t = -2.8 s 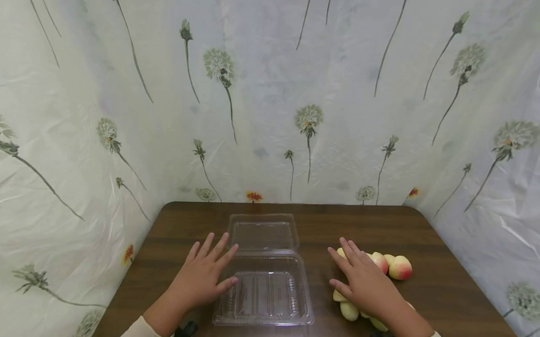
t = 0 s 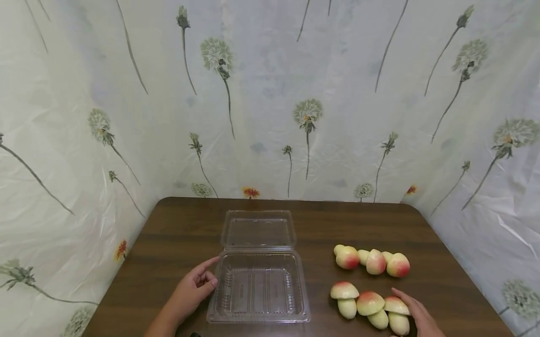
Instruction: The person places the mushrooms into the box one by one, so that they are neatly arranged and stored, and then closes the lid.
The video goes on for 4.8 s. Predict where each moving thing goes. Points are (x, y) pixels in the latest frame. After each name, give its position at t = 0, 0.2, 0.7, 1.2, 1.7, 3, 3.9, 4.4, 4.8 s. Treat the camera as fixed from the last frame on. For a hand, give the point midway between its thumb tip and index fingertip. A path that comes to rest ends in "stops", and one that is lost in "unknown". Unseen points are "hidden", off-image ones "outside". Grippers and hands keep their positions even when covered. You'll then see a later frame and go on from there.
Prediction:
cream toy mushroom with red-tipped cap: (397, 315) (397, 315) (399, 313) (404, 311) (404, 304) (351, 293) (319, 286) (306, 279) (297, 275)
right hand: (396, 303) (397, 303) (400, 302) (404, 302) (404, 296) (356, 288) (324, 282) (314, 277) (305, 271)

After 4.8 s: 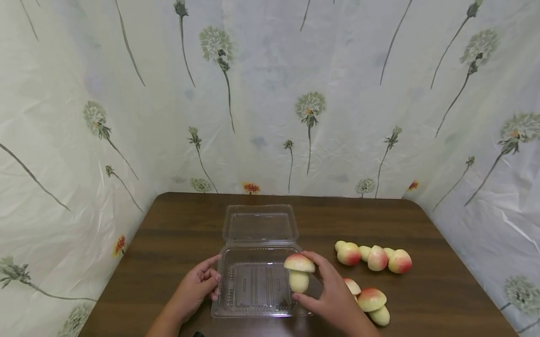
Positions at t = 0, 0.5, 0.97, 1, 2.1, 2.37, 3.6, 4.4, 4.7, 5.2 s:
cream toy mushroom with red-tipped cap: (299, 272) (288, 264) (276, 259) (275, 259) (253, 257) (249, 258) (238, 264) (238, 266) stops
right hand: (306, 269) (296, 261) (284, 256) (283, 256) (262, 254) (259, 254) (246, 260) (248, 263) stops

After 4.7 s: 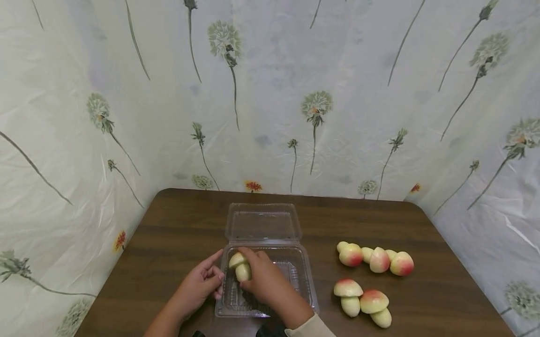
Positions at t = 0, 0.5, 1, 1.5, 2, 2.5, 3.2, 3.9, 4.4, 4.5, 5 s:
right hand: (251, 263) (252, 263) (253, 264) (253, 266) (261, 263) (270, 273) (287, 288) (313, 296) (347, 296) (353, 295) (366, 299)

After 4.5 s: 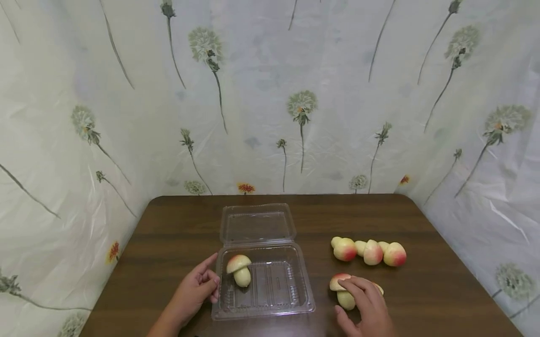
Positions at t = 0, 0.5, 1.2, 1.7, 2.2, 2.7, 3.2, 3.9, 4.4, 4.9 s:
cream toy mushroom with red-tipped cap: (370, 299) (370, 299) (370, 299) (370, 299) (373, 298) (372, 297) (374, 298) (375, 295) (376, 290) (374, 288)
right hand: (346, 289) (360, 291) (372, 295) (372, 296) (375, 296) (376, 293) (378, 293) (379, 290) (381, 285) (379, 284)

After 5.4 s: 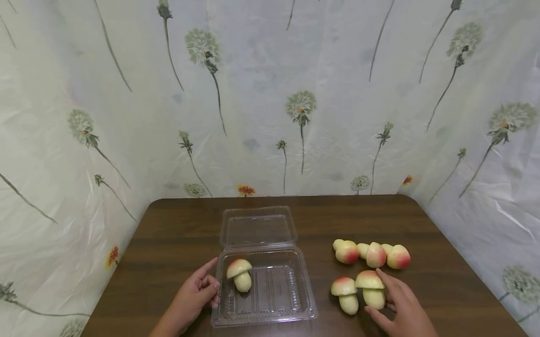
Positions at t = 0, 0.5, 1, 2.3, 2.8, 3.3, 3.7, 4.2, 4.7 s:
cream toy mushroom with red-tipped cap: (371, 289) (365, 288) (357, 285) (333, 277) (323, 274) (318, 270) (312, 265) (306, 261) (298, 259)
cream toy mushroom with red-tipped cap: (346, 294) (346, 294) (346, 294) (351, 296) (359, 296) (368, 296) (363, 296) stops
right hand: (376, 283) (371, 282) (364, 281) (341, 273) (331, 269) (326, 267) (321, 263) (314, 259) (307, 257)

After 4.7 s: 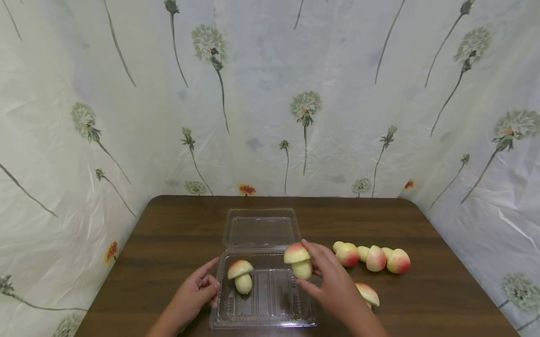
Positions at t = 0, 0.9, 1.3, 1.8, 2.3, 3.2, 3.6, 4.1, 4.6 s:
cream toy mushroom with red-tipped cap: (299, 260) (286, 254) (282, 254) (279, 253) (273, 252) (266, 255) (265, 258) (264, 263) (264, 269)
right hand: (308, 258) (296, 252) (291, 251) (287, 251) (283, 250) (275, 251) (274, 254) (272, 259) (272, 265)

